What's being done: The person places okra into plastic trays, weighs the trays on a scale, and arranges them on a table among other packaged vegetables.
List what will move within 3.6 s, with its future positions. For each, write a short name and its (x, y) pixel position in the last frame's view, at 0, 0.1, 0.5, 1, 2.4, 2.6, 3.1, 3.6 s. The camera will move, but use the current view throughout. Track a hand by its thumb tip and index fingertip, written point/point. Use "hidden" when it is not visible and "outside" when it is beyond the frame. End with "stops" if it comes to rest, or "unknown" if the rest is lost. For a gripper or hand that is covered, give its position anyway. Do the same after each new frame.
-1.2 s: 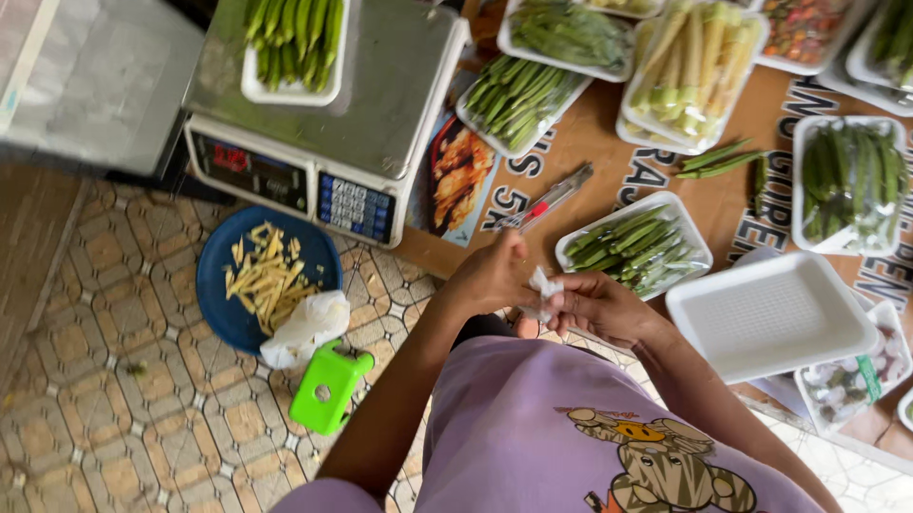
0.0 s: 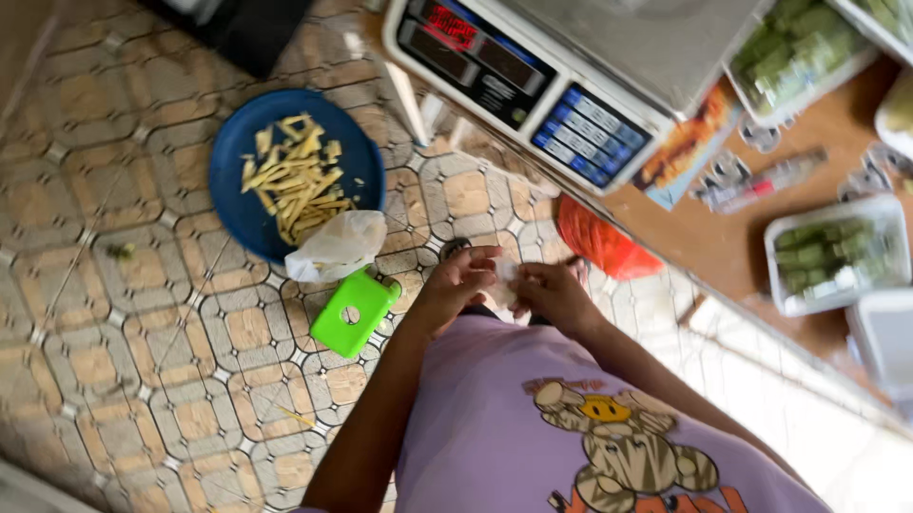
plastic-wrapped white tray of okra: (837, 256) (837, 256) (837, 256) (837, 256) outside outside (895, 280) outside
utility knife with red slider: (766, 181) (766, 181) (766, 181) (766, 181) hidden hidden (823, 168) outside
crumpled scrap of plastic wrap: (502, 279) (502, 271) (541, 252) (757, 175) hidden hidden (832, 140) (832, 140)
left hand: (495, 275)/(495, 251) (508, 262)/(509, 249) (567, 201)/(555, 243) (738, 196)/(783, 143) outside outside (800, 193)/(834, 171) outside
right hand: (512, 284)/(507, 286) (509, 273)/(514, 261) (545, 251)/(544, 251) (738, 265)/(748, 264) outside outside (899, 330)/(891, 299) outside

